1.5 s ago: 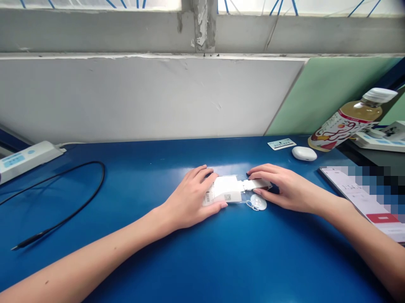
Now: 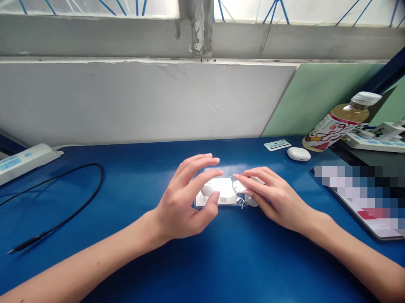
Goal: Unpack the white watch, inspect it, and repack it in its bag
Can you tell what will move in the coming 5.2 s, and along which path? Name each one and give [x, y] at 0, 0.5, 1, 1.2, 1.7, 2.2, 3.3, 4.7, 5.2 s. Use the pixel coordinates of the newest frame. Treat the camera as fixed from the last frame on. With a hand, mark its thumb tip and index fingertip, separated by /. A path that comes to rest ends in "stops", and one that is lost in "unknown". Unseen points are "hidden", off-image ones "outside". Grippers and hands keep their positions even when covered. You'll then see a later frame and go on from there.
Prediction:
white wristwatch: [240, 185] [241, 202] [254, 178] [234, 171] [225, 173] [229, 170] [236, 156] [223, 176] [223, 175]
left hand: [212, 191]/[225, 177] [227, 209]/[236, 211] [233, 204]/[234, 216] [244, 194]/[252, 213] [238, 190]/[244, 213] [238, 189]/[249, 212] [262, 234]/[272, 232] [240, 194]/[250, 206] [239, 191]/[246, 204]
right hand: [249, 192]/[234, 179] [248, 201]/[243, 203] [248, 179]/[244, 189] [228, 154]/[212, 159] [228, 144]/[200, 154] [229, 147]/[202, 148] [243, 131]/[226, 134] [219, 147]/[206, 153] [234, 126]/[202, 152]

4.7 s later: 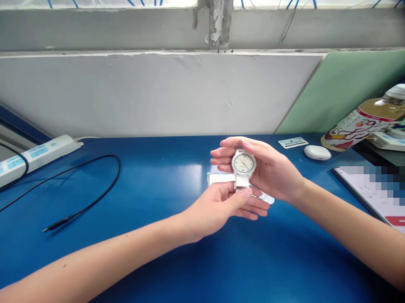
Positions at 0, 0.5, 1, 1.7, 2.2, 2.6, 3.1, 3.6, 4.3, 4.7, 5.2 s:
white wristwatch: [243, 169] [242, 168] [242, 163] [252, 185] [260, 179] [259, 181] [254, 183] [251, 185] hidden hidden hidden
clear plastic bag with white card and round tag: [227, 179] [227, 179] [227, 179] [227, 179] [239, 187] [238, 185] [239, 187] stops
left hand: [261, 188]/[269, 201] [259, 185]/[264, 199] [250, 180]/[256, 190] [236, 189]/[241, 180] [239, 200]/[239, 176] [237, 196]/[239, 176] [237, 198]/[240, 178] [237, 199]/[238, 178] [237, 198]/[240, 181] [238, 200]/[240, 179] [239, 204]/[239, 177]
right hand: [240, 139]/[226, 145] [257, 117]/[221, 144] [254, 127]/[225, 144] [271, 196]/[257, 187] [280, 182]/[267, 179] [274, 187]/[262, 181] [265, 188]/[256, 185] [268, 190]/[255, 184] [258, 209]/[246, 192] [269, 192]/[257, 188] [268, 220]/[249, 185]

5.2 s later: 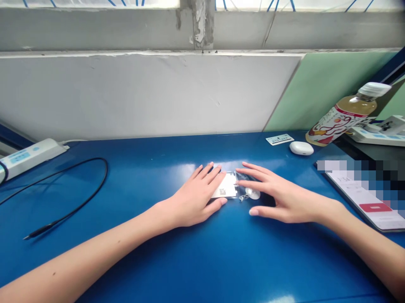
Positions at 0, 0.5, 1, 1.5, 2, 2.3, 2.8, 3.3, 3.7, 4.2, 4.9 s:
white wristwatch: hidden hidden hidden hidden hidden hidden [241, 183] [237, 195] [238, 189] stops
clear plastic bag with white card and round tag: [224, 185] [224, 185] [224, 185] [224, 185] [226, 187] [234, 196] [237, 187] [236, 201] [236, 190] stops
left hand: [226, 201]/[227, 175] [228, 205]/[227, 174] [227, 202]/[227, 175] [226, 199]/[229, 176] [227, 201]/[230, 176] [231, 212]/[238, 179] [230, 222]/[226, 164] [231, 211]/[231, 186] [220, 189]/[225, 184] [210, 180]/[216, 172] [211, 182]/[211, 182]
right hand: [254, 215]/[236, 183] [249, 206]/[234, 179] [244, 206]/[230, 185] [244, 214]/[230, 189] [251, 188]/[235, 175] [256, 186]/[242, 185] [256, 170]/[259, 183] [244, 186]/[236, 175] [241, 212]/[229, 178] [242, 205]/[233, 174] [247, 203]/[238, 167]

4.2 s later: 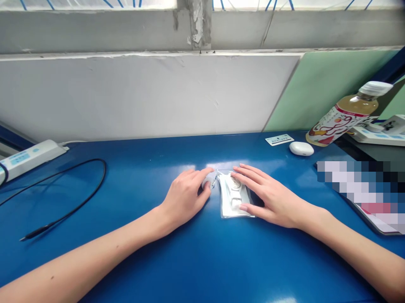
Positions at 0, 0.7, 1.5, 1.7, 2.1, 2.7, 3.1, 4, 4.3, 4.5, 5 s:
white wristwatch: [235, 192] [235, 192] [235, 192] [235, 192] [235, 192] [235, 192] [235, 192] [225, 179] [231, 186] [232, 189] [235, 185]
clear plastic bag with white card and round tag: [236, 196] [236, 196] [236, 196] [236, 196] [236, 196] [236, 196] [236, 196] [224, 182] [227, 187] [228, 190] [231, 188]
left hand: [208, 181]/[214, 173] [209, 183]/[209, 183] [227, 214]/[224, 171] [226, 215]/[224, 172] [226, 215]/[223, 172] [226, 215]/[223, 172] [226, 214]/[223, 172] [217, 191]/[218, 171] [222, 201]/[227, 177] [225, 204]/[222, 173] [227, 208]/[214, 172]
right hand: [241, 207]/[231, 176] [245, 205]/[236, 168] [246, 211]/[235, 168] [246, 211]/[237, 166] [248, 210]/[238, 165] [248, 206]/[238, 166] [248, 206]/[238, 166] [248, 191]/[247, 185] [247, 195]/[241, 169] [247, 203]/[237, 173] [249, 199]/[241, 169]

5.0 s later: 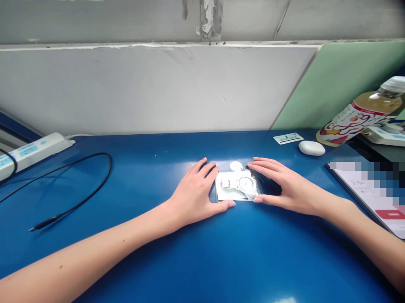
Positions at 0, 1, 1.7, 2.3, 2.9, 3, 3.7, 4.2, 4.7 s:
clear plastic bag with white card and round tag: [237, 186] [237, 186] [240, 179] [248, 186] [238, 187] [237, 186] [238, 190] [240, 192] [232, 186]
left hand: [233, 206]/[220, 169] [230, 203]/[224, 171] [226, 185]/[224, 175] [232, 209]/[230, 160] [226, 202]/[222, 171] [228, 201]/[221, 170] [233, 205]/[227, 174] [233, 210]/[225, 185] [222, 198]/[217, 176]
right hand: [256, 198]/[248, 167] [262, 201]/[250, 168] [266, 184]/[250, 179] [266, 168]/[259, 168] [259, 201]/[248, 173] [257, 200]/[247, 170] [250, 199]/[242, 178] [260, 189]/[240, 179] [259, 185]/[247, 184]

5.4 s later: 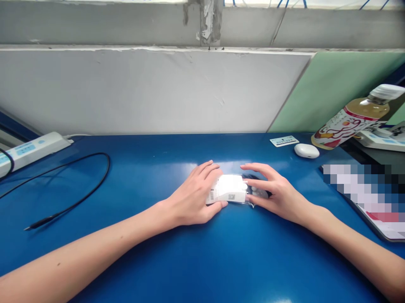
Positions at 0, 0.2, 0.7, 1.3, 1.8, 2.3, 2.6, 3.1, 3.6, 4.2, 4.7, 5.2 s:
white wristwatch: hidden hidden [253, 184] [252, 168] [261, 157] [262, 164] [228, 159] [232, 163] [230, 162] [229, 165] [228, 162] [234, 153]
clear plastic bag with white card and round tag: [229, 189] [229, 188] [230, 187] [226, 182] [218, 180] stops
left hand: [224, 203]/[225, 179] [224, 203]/[224, 180] [225, 203]/[222, 180] [222, 194]/[216, 175] [226, 191]/[215, 153] [236, 191]/[249, 194] [246, 187]/[258, 201] [239, 182]/[259, 203] [242, 179]/[257, 200] [236, 174]/[246, 183] [241, 183]/[248, 191] [236, 171]/[239, 164]
right hand: [247, 194]/[239, 186] [246, 194]/[240, 191] [261, 191]/[252, 179] [267, 170]/[255, 161] [275, 164]/[265, 151] [250, 164]/[256, 142] [225, 132]/[216, 146] [235, 130]/[204, 142] [232, 133]/[207, 141] [229, 131]/[224, 142] [234, 132]/[212, 138] [233, 130]/[235, 138]

